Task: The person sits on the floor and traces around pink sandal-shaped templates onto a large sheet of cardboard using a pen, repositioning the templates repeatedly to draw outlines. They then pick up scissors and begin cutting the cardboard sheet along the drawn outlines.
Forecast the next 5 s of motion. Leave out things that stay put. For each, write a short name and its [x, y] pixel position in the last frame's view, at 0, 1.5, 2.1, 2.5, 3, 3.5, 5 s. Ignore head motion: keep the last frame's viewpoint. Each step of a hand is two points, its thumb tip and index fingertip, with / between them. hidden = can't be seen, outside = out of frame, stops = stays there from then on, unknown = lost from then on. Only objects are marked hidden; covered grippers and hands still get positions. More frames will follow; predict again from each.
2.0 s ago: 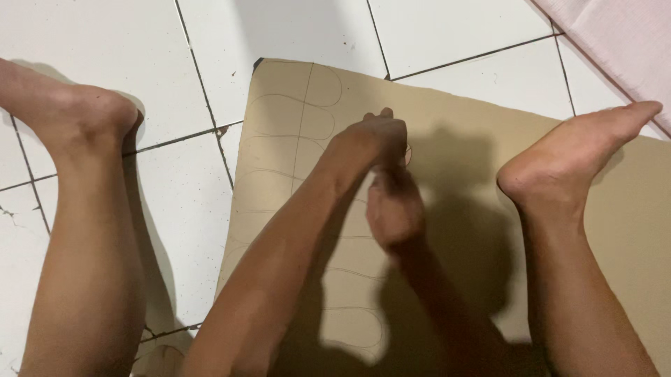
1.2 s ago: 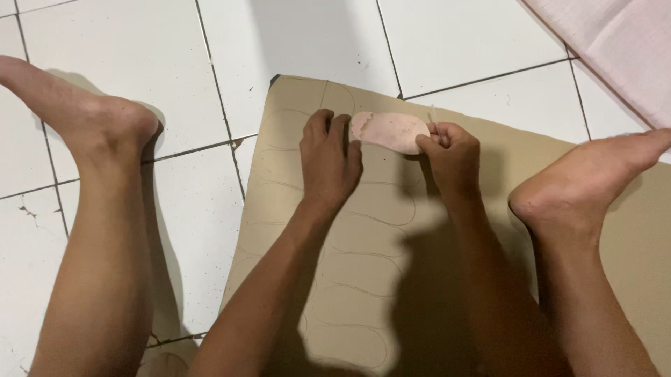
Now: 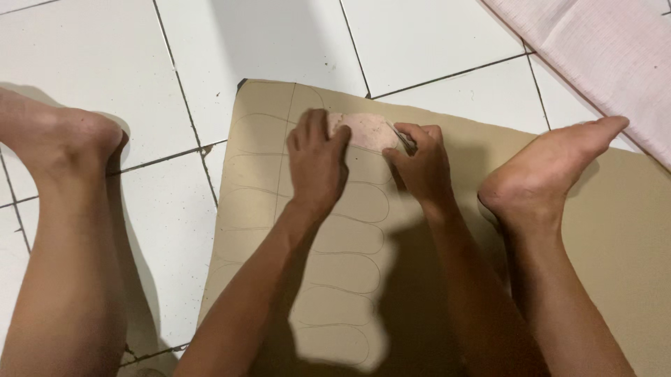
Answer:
pink sandal-shaped template: [363, 131] [364, 131] [360, 132] [377, 139] [333, 164] [240, 255] outside
thin pen: [399, 136] [412, 158] [419, 147] [424, 140] [431, 261] [402, 325] outside
left hand: [343, 140]/[342, 128] [381, 161]/[377, 154] [380, 165]/[381, 154] [368, 132]/[371, 130] [316, 169]/[315, 164] [256, 274]/[225, 246] outside
right hand: [387, 152]/[400, 129] [407, 152]/[403, 166] [606, 128]/[579, 138] [419, 152]/[422, 132] [416, 245]/[408, 232] [382, 316]/[377, 301] outside

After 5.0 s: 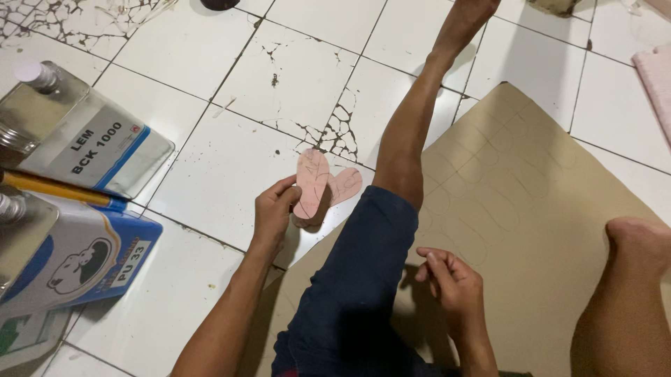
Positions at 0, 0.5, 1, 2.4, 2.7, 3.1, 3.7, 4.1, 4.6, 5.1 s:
pink sandal-shaped template: [311, 183] [318, 193] [324, 202] [324, 202] [324, 202] [324, 202] [324, 200] [322, 201] [324, 206] [403, 316]
thin pen: [428, 268] [425, 278] [419, 293] [387, 349] [436, 372] outside [408, 368] [407, 364] [408, 359] [432, 349]
left hand: [298, 191]/[302, 178] [325, 304]/[328, 270] [394, 100]/[386, 64] [298, 303]/[308, 293] [290, 283]/[299, 276] [295, 281]/[300, 271] [323, 219]/[312, 200] [313, 222]/[304, 204] [309, 220]/[301, 208] [364, 318]/[373, 298]
right hand: [432, 256]/[419, 255] [432, 288]/[438, 278] [424, 295]/[430, 285] [381, 335]/[383, 330] [423, 348]/[423, 342] [441, 376]/[435, 357] [404, 367]/[401, 354] [402, 365]/[399, 356] [400, 359]/[396, 351] [407, 344]/[408, 338]

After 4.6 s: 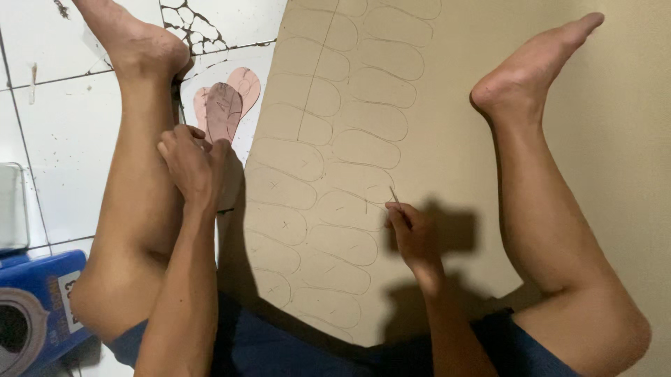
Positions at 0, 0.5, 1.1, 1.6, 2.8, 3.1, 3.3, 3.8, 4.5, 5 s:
pink sandal-shaped template: [222, 115] [365, 168] [359, 175] [359, 185] hidden hidden hidden hidden hidden hidden
stack of pink sandal templates: [236, 99] [236, 99] [236, 99] [236, 99] [240, 100] [249, 97] [239, 95] [182, 200] [115, 261] [115, 261]
thin pen: [399, 205] [416, 182] [389, 176] [390, 206] [392, 186] [387, 185] [390, 184] [160, 185] hidden hidden
left hand: [221, 142]/[201, 134] [333, 196]/[330, 172] [337, 190]/[325, 169] [335, 191]/[328, 181] [240, 127]/[212, 96] [240, 121]/[208, 92] [230, 120]/[229, 103] [151, 241]/[142, 211] [160, 302]/[141, 285] [223, 264]/[222, 238]
right hand: [392, 209]/[387, 206] [392, 193]/[391, 188] [383, 194]/[396, 169] [385, 213]/[391, 193] [390, 194]/[396, 182] [387, 192]/[392, 181] [383, 189]/[389, 179] [159, 223]/[156, 193] [192, 266]/[189, 242] [421, 237]/[418, 216]

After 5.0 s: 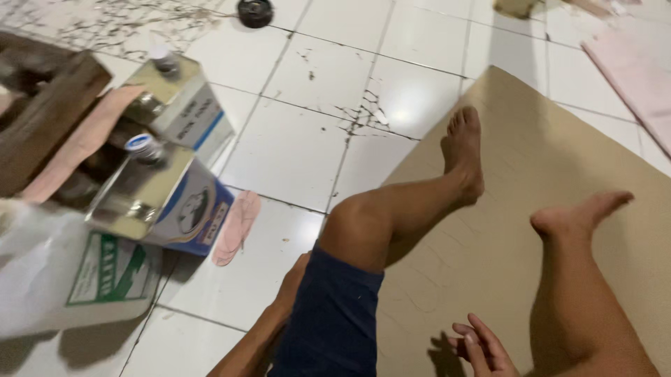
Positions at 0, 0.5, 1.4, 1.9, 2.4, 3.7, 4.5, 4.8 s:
black scissors: hidden outside outside outside [542, 354] outside outside outside
left hand: [315, 268]/[325, 249] [515, 292]/[549, 282] outside outside [490, 306]/[493, 306] outside outside outside
right hand: [473, 334]/[472, 318] outside outside outside [546, 346]/[512, 344] outside outside outside

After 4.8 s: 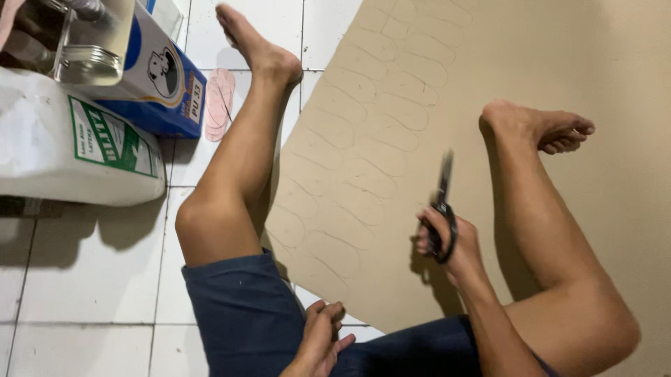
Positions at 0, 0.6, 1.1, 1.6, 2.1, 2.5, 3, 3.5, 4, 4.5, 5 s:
large tan cardboard sheet: [477, 157] [506, 197] [499, 171] [501, 184] [458, 220] [449, 226] [445, 233] [441, 231] [442, 233] [445, 229] [460, 220]
black scissors: [441, 213] [412, 356] [449, 346] [411, 348] outside [349, 349] [348, 354] [365, 340] [358, 327] [365, 311] [362, 307]
left hand: [339, 306]/[327, 302] [349, 292]/[356, 298] [373, 284]/[379, 287] [359, 281]/[369, 285] [343, 283]/[348, 288] [337, 283]/[345, 292] [332, 286]/[339, 298] [330, 287]/[335, 295] [328, 287]/[336, 295] [331, 312]/[337, 330] [324, 295]/[341, 274]
right hand: [430, 210]/[421, 219] [406, 351]/[393, 354] [441, 336]/[428, 343] [402, 341]/[390, 347] outside [361, 342]/[321, 346] [354, 340]/[327, 358] [375, 326]/[341, 350] [361, 311]/[341, 331] [368, 300]/[354, 318] [358, 301]/[346, 310]

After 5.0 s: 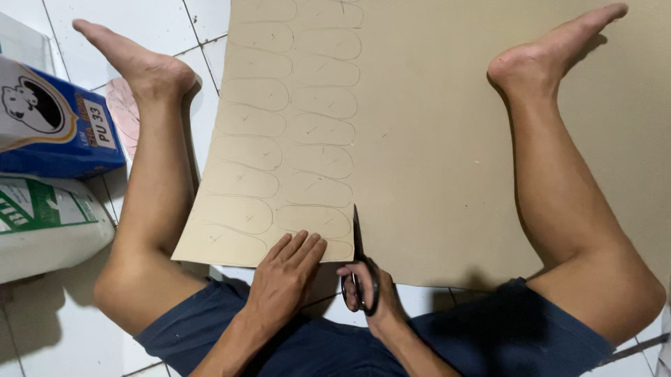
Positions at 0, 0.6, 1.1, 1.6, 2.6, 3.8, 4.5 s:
large tan cardboard sheet: [425, 136] [417, 147] [412, 143] [412, 130] [410, 101] [417, 109] [451, 89]
black scissors: [359, 264] [357, 245] [357, 222] [358, 183] [364, 117] [369, 54] [398, 187]
left hand: [312, 268]/[320, 241] [312, 265]/[320, 241] [311, 253]/[316, 231] [304, 241]/[305, 216] [257, 227]/[260, 205] [226, 276]/[242, 262] [335, 283]/[330, 249]
right hand: [352, 260]/[344, 273] [351, 242]/[347, 258] [354, 218]/[346, 235] [356, 177]/[348, 196] [359, 105]/[361, 132] [360, 44]/[368, 73] [379, 183]/[388, 206]

